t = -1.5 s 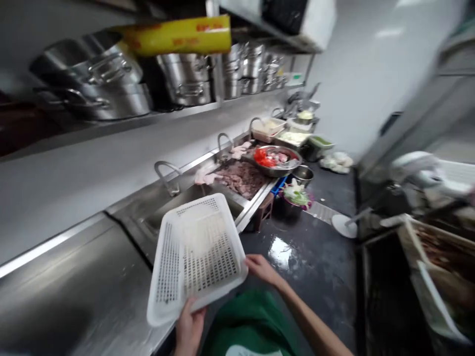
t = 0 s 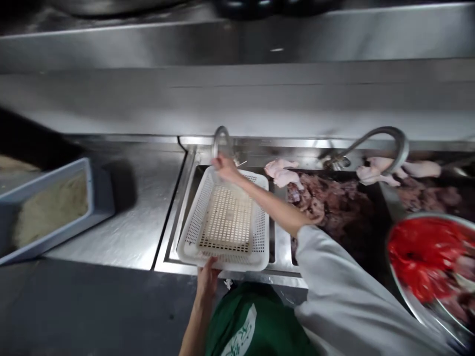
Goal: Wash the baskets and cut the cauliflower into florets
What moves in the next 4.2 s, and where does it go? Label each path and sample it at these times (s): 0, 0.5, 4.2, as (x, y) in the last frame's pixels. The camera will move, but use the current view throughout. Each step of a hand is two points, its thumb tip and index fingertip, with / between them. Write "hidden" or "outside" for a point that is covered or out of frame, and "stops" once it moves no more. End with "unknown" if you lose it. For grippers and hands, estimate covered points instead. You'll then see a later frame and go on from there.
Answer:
right hand: (213, 158)/(213, 155) (217, 172)/(216, 170) outside

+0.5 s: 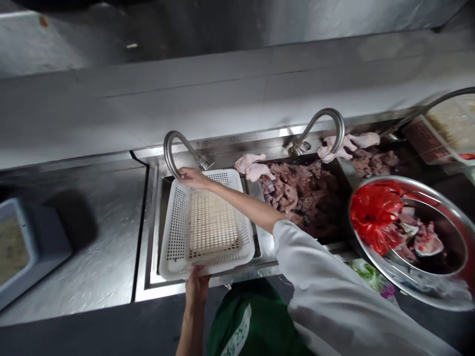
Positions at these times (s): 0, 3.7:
right hand: (180, 182)/(179, 180) outside

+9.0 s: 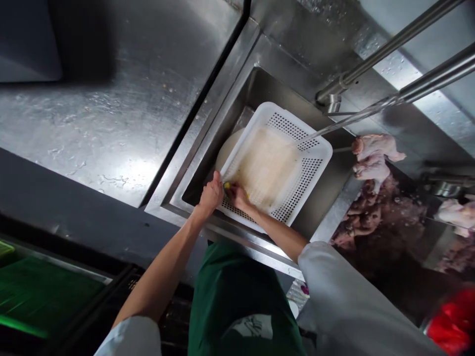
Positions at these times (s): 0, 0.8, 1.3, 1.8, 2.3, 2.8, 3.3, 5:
white perforated plastic basket: (273, 168) (273, 164) (271, 163) (272, 159) (271, 173) (266, 176) (269, 171) (285, 171)
yellow and green sponge: (229, 188) (250, 148) (260, 203) (291, 184) (324, 155) (268, 178) (273, 164) (307, 162)
left hand: (220, 184)/(215, 176) (222, 184)/(218, 177) (223, 183)/(221, 178) (225, 184)/(223, 178) (228, 187)/(229, 180) (230, 189)/(232, 168) (263, 211)/(265, 188) (270, 224)/(274, 220)
right hand: (227, 189)/(225, 191) (250, 153)/(254, 144) (261, 208)/(254, 210) (286, 191)/(285, 195) (309, 156)/(312, 157) (275, 175)/(273, 175) (269, 162)/(267, 159) (271, 168)/(269, 162)

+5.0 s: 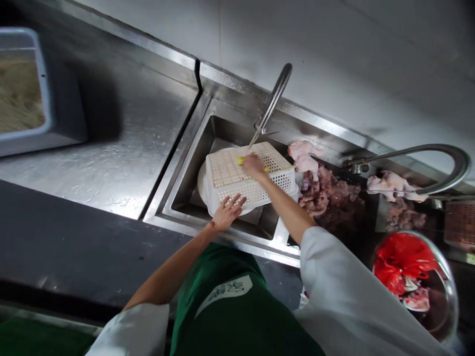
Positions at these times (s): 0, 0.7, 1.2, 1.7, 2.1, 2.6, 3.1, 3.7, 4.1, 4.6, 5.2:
white perforated plastic basket: (249, 176) (240, 177) (241, 177) (237, 178) (238, 180) (236, 179) (238, 170) (236, 168) (234, 168) (235, 165) (235, 169)
yellow and green sponge: (251, 164) (225, 164) (203, 179) (248, 179) (247, 184) (245, 180) (285, 179) (261, 173) (259, 172) (228, 167) (220, 147)
left hand: (237, 212)/(242, 211) (226, 214)/(237, 212) (223, 215)/(238, 212) (224, 215)/(238, 211) (225, 216)/(237, 212) (227, 216)/(239, 212) (228, 206)/(238, 205) (230, 206)/(240, 203) (231, 205)/(244, 199) (223, 198)/(236, 197) (219, 196)/(232, 195)
right hand: (228, 172)/(228, 169) (230, 168)/(227, 167) (207, 178)/(204, 180) (239, 182)/(233, 181) (237, 183)/(235, 182) (235, 181)/(235, 182) (284, 169)/(282, 171) (259, 173)/(258, 174) (258, 159)/(257, 163) (231, 161)/(229, 162) (220, 143)/(220, 144)

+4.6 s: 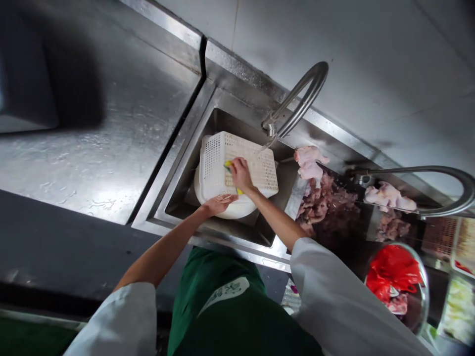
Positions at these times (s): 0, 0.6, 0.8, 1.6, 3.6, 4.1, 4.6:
white perforated plastic basket: (237, 166) (237, 170) (235, 167) (236, 168) (245, 201) (242, 212) (241, 220)
yellow and green sponge: (232, 170) (223, 145) (263, 163) (245, 202) (223, 175) (256, 174) (248, 189)
left hand: (223, 202)/(237, 201) (218, 199)/(232, 198) (217, 198)/(231, 199) (219, 201)/(237, 198) (206, 224)/(209, 216) (209, 244)/(208, 237) (213, 250)/(211, 245)
right hand: (235, 163)/(232, 165) (223, 141)/(223, 141) (254, 152)/(249, 157) (244, 183)/(246, 185) (225, 177)/(220, 172) (255, 177)/(255, 174) (245, 183)/(248, 182)

